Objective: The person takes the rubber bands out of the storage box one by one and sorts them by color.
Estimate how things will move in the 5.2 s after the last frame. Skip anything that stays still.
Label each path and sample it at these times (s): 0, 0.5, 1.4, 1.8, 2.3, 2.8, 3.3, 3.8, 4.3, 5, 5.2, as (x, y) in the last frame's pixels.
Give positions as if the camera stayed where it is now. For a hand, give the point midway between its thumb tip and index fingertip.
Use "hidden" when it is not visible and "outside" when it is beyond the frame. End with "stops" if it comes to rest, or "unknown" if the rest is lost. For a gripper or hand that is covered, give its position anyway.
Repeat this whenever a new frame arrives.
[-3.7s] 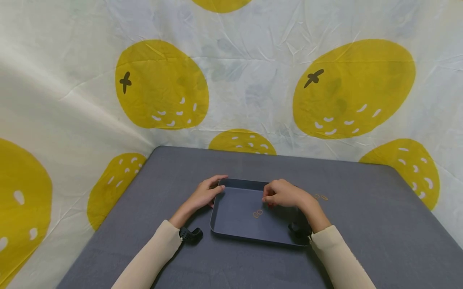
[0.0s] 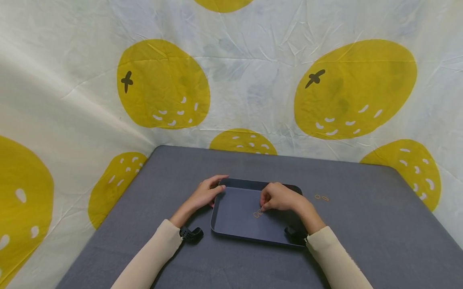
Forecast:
yellow rubber band: (260, 211) (262, 211) (269, 202) (272, 200) (272, 201) (269, 198) (269, 197) (267, 197) stops
right hand: (267, 210) (267, 212) (275, 203) (278, 201) (277, 201) (276, 202) (275, 202) stops

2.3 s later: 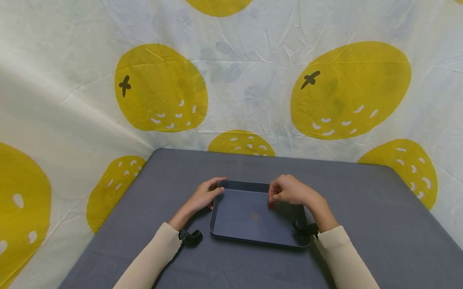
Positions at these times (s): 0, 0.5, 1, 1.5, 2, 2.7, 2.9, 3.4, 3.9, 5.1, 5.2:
yellow rubber band: (271, 201) (267, 199) (267, 197) (265, 198) (261, 201) (262, 200) (263, 199) (266, 199) (265, 200) (261, 203) (259, 203)

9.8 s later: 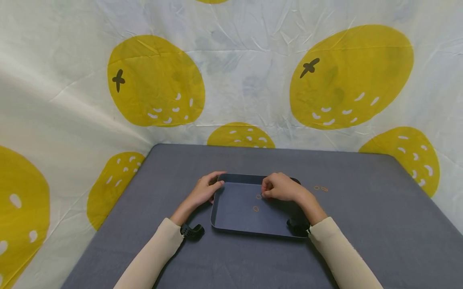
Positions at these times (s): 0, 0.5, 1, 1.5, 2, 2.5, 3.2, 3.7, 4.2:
yellow rubber band: (258, 197) (259, 197) (258, 196) (258, 197) (257, 197) (259, 198) (261, 194) (270, 188) (305, 180)
right hand: (268, 196) (265, 197) (264, 197) (262, 197) (262, 198) (266, 198) (266, 194) (276, 188) (312, 180)

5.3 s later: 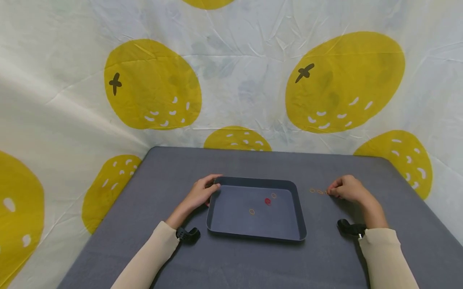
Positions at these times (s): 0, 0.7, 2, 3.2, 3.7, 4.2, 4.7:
yellow rubber band: (273, 196) (273, 196) (275, 195) (287, 185) (319, 185) (334, 193) (334, 194)
right hand: (334, 194) (309, 179) (279, 195) (292, 185) (326, 185) (340, 193) (340, 194)

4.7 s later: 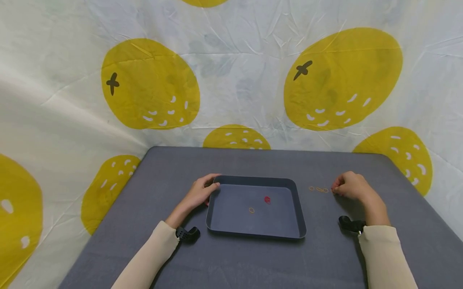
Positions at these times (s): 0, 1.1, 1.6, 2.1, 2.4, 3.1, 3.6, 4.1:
right hand: (339, 192) (310, 176) (282, 178) (267, 186) (265, 190) (263, 193) stops

